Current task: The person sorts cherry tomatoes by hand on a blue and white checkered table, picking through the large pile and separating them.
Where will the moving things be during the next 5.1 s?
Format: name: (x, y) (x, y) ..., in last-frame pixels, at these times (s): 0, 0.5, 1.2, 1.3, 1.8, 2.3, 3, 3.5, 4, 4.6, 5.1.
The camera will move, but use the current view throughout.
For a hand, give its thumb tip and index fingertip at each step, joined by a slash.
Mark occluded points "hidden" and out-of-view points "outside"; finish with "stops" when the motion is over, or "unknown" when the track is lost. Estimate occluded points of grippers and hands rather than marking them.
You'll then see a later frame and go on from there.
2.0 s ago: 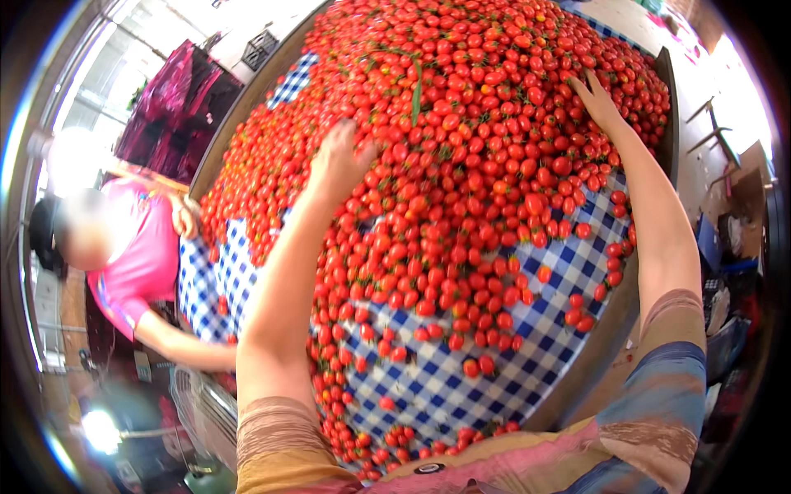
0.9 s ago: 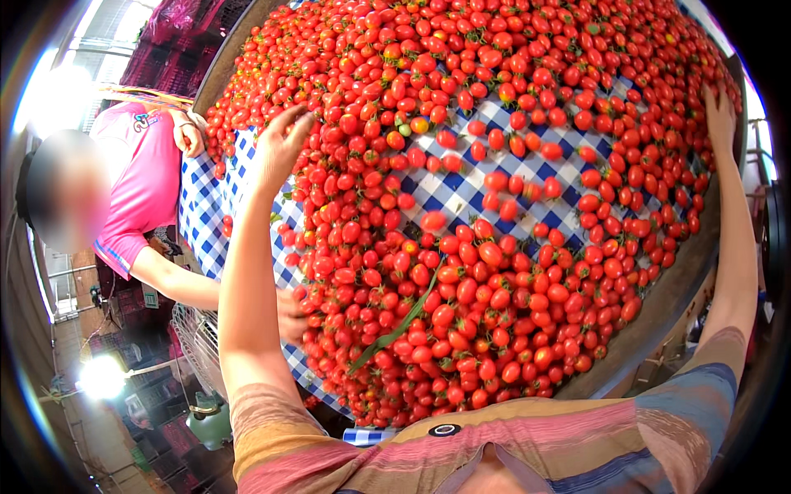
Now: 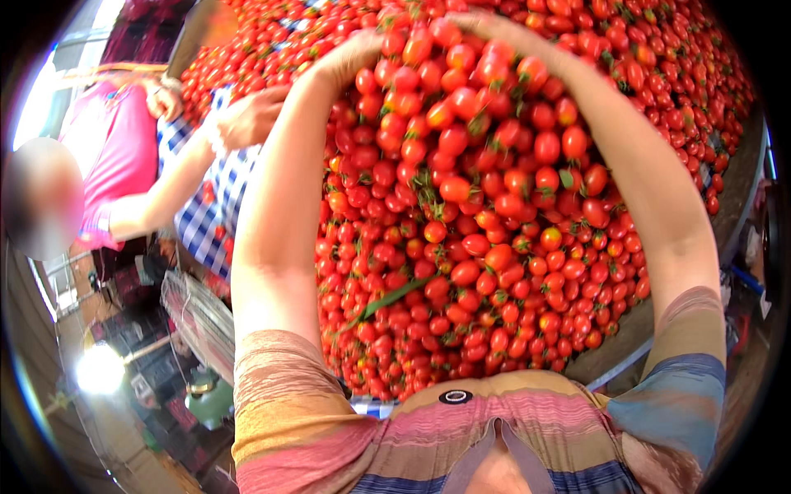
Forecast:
pile of cherry tomatoes: (470, 161) (392, 295) (367, 367) stops
handful of cherry tomatoes: hidden hidden hidden hidden hidden hidden (422, 376) (496, 344) (492, 341) (490, 342) (479, 347)
left hand: (411, 40)/(418, 44) (340, 350)/(320, 334) (394, 309)/(392, 303) (394, 306)/(392, 301) (331, 316)/(320, 307) (386, 386)/(378, 376) (398, 412)/(388, 399) (359, 338)/(343, 324) (447, 395)/(445, 386) (384, 362)/(381, 347) (378, 368)/(366, 352)
right hand: (447, 30)/(431, 15) (486, 327)/(453, 303) (458, 365)/(446, 359) (459, 364)/(449, 357) (431, 351)/(409, 351) (464, 360)/(454, 341) (420, 385)/(412, 376) (481, 324)/(467, 314) (475, 326)/(467, 318) (474, 330)/(467, 319) (467, 339)/(460, 329)

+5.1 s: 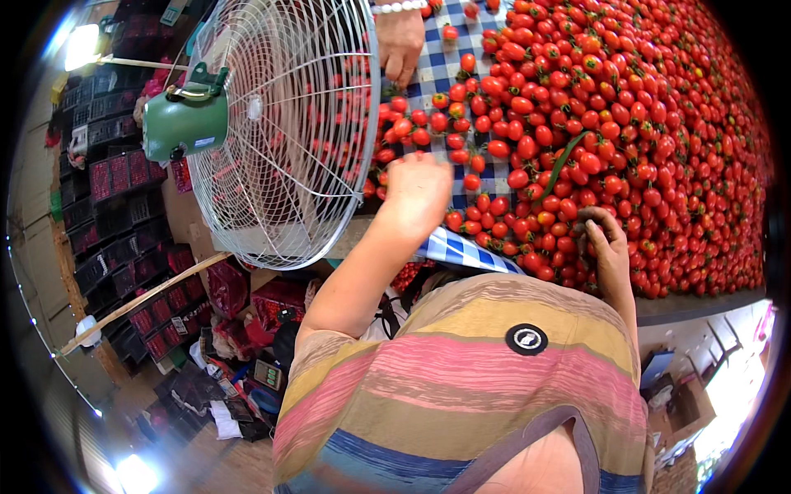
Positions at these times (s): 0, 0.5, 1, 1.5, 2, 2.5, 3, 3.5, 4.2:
long green leaf: (560, 164) (508, 141) (458, 123) (526, 129) (642, 189) stops
handful of cherry tomatoes: (588, 237) (585, 238) (587, 237) (561, 229) (638, 287) hidden hidden hidden hidden
left hand: (448, 200)/(449, 175) (461, 146)/(460, 106) (447, 164)/(441, 136) (515, 181)/(513, 169) (490, 138)/(483, 111) (459, 238)/(457, 212) (461, 202)/(455, 188) (436, 197)/(423, 160) (524, 214)/(524, 184)
right hand: (587, 223)/(579, 212) (584, 220)/(577, 209) (589, 219)/(580, 208) (571, 200)/(547, 195) (663, 284)/(644, 290) (657, 332)/(664, 327) (579, 288)/(585, 254) (555, 280)/(549, 232) (567, 191)/(539, 193)

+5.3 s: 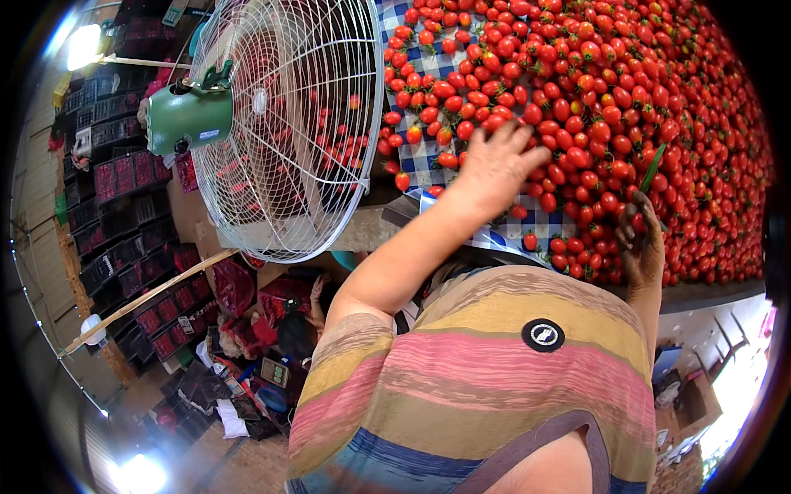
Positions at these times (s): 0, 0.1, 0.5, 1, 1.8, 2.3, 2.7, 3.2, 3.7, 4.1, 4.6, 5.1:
long green leaf: (651, 170) (651, 170) (651, 170) (651, 170) (651, 170) (651, 170) (651, 170) (651, 170) (651, 170) (658, 220) (639, 163) (631, 157)
pile of cherry tomatoes: (630, 130) (630, 130) (630, 130) (630, 130) (630, 130) (630, 130) (630, 130) (630, 130) (630, 130) (677, 179) (661, 212) (641, 149)
handful of cherry tomatoes: (635, 224) (634, 221) (634, 222) (632, 222) (632, 222) (631, 222) (629, 223) (659, 242) (659, 266) (657, 286) (614, 320) hidden
left hand: (514, 170)/(527, 147) (480, 142)/(485, 122) (550, 117)/(548, 80) (527, 196)/(534, 158) (600, 156)/(606, 123) (497, 216)/(512, 174) (470, 201)/(472, 188) (601, 245)/(626, 228) (540, 110)/(540, 101) (636, 195)/(653, 168) (596, 204)/(617, 196) (514, 221)/(536, 205)
right hand: (645, 208)/(632, 190) (644, 208)/(632, 190) (642, 207)/(630, 191) (640, 205)/(630, 190) (641, 204)/(628, 190) (638, 204)/(627, 191) (638, 202)/(625, 189) (672, 225)/(668, 209) (552, 197)/(550, 192) (668, 281)/(660, 267) (636, 334)/(641, 333) (659, 242)/(669, 226)

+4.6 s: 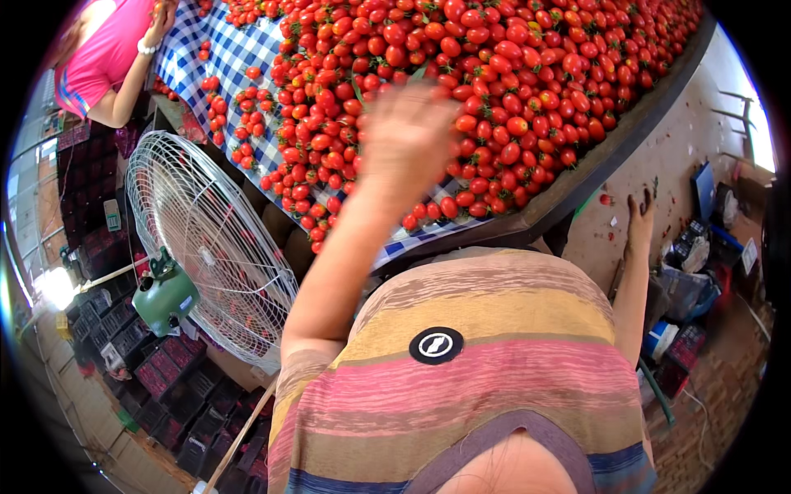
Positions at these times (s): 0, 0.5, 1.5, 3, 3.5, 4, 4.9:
long green leaf: (414, 78) (280, 170) stops
pile of cherry tomatoes: (482, 86) (422, 59) (422, 59) (422, 59) (422, 59) (476, 24) (454, 40)
handful of cherry tomatoes: hidden hidden (435, 48) (581, 38) hidden hidden hidden
left hand: (451, 138)/(455, 114) (415, 210)/(417, 184) (390, 193)/(380, 168) (332, 126)/(305, 104) (560, 127)/(566, 109) (406, 117)/(388, 82) (370, 179)/(369, 169)
right hand: (636, 193)/(643, 187) (539, 105)/(532, 81) (438, 44)/(424, 38) (597, 24)/(567, 18) (606, 30)/(611, 33) (591, 27)/(593, 23) (583, 31)/(583, 24)

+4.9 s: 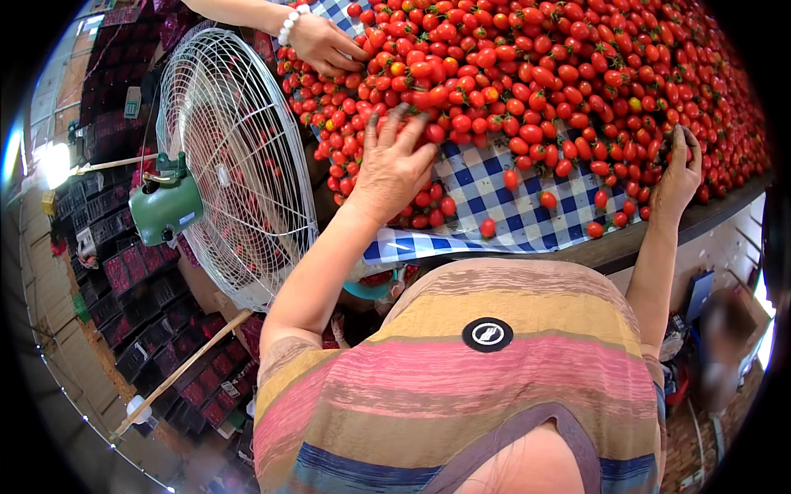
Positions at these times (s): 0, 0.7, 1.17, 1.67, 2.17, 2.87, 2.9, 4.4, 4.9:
pile of cherry tomatoes: (581, 86) (593, 38) stops
left hand: (437, 167)/(441, 158) (423, 157)/(401, 108) (450, 225)/(446, 212) (470, 171)/(475, 140) (442, 112)/(424, 85) (438, 71)/(427, 59) (437, 72)/(427, 59) (481, 121)/(472, 106) (465, 90)/(461, 78)
right hand: (677, 132)/(678, 125) (670, 125)/(670, 115) (666, 124)/(665, 115) (722, 211)/(720, 205) (706, 215)/(717, 208) (502, 166)/(500, 152) (505, 159)/(505, 146) (517, 122)/(498, 126) (533, 111)/(508, 118)

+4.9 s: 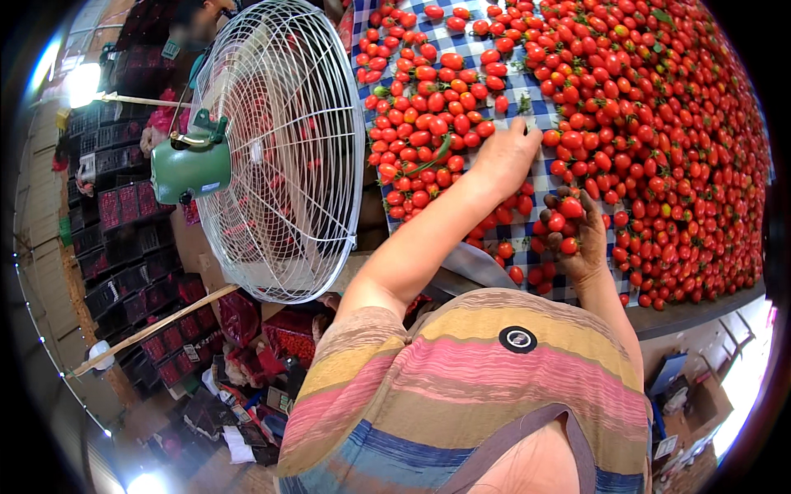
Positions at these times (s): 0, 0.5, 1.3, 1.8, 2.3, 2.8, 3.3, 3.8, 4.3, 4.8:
long green leaf: (439, 151) (439, 151) (439, 151) (439, 151) (474, 161) (535, 186) (625, 295) stops
pile of cherry tomatoes: (655, 142) (655, 142) (655, 142) (655, 142) (655, 142) (655, 142) (684, 200) (662, 204) (621, 213) (646, 191)
handful of cherry tomatoes: (562, 222) (590, 227) (568, 232) (566, 238) (656, 369) hidden hidden hidden hidden hidden
left hand: (530, 152)/(531, 140) (458, 140)/(436, 109) (500, 173)/(505, 159) (550, 196)/(554, 173) (471, 219)/(471, 189) (507, 229)/(512, 213) (477, 220)/(482, 204) (607, 168)/(614, 126) (443, 266)/(439, 215) (473, 219)/(475, 191)
right hand: (584, 192)/(560, 191) (615, 207)/(591, 195) (588, 207)/(564, 200) (597, 215)/(567, 201) (671, 373)/(675, 349) (670, 361)/(676, 353) (706, 192)/(718, 176) (606, 207)/(624, 166) (542, 230)/(544, 184) (474, 273)/(455, 257)

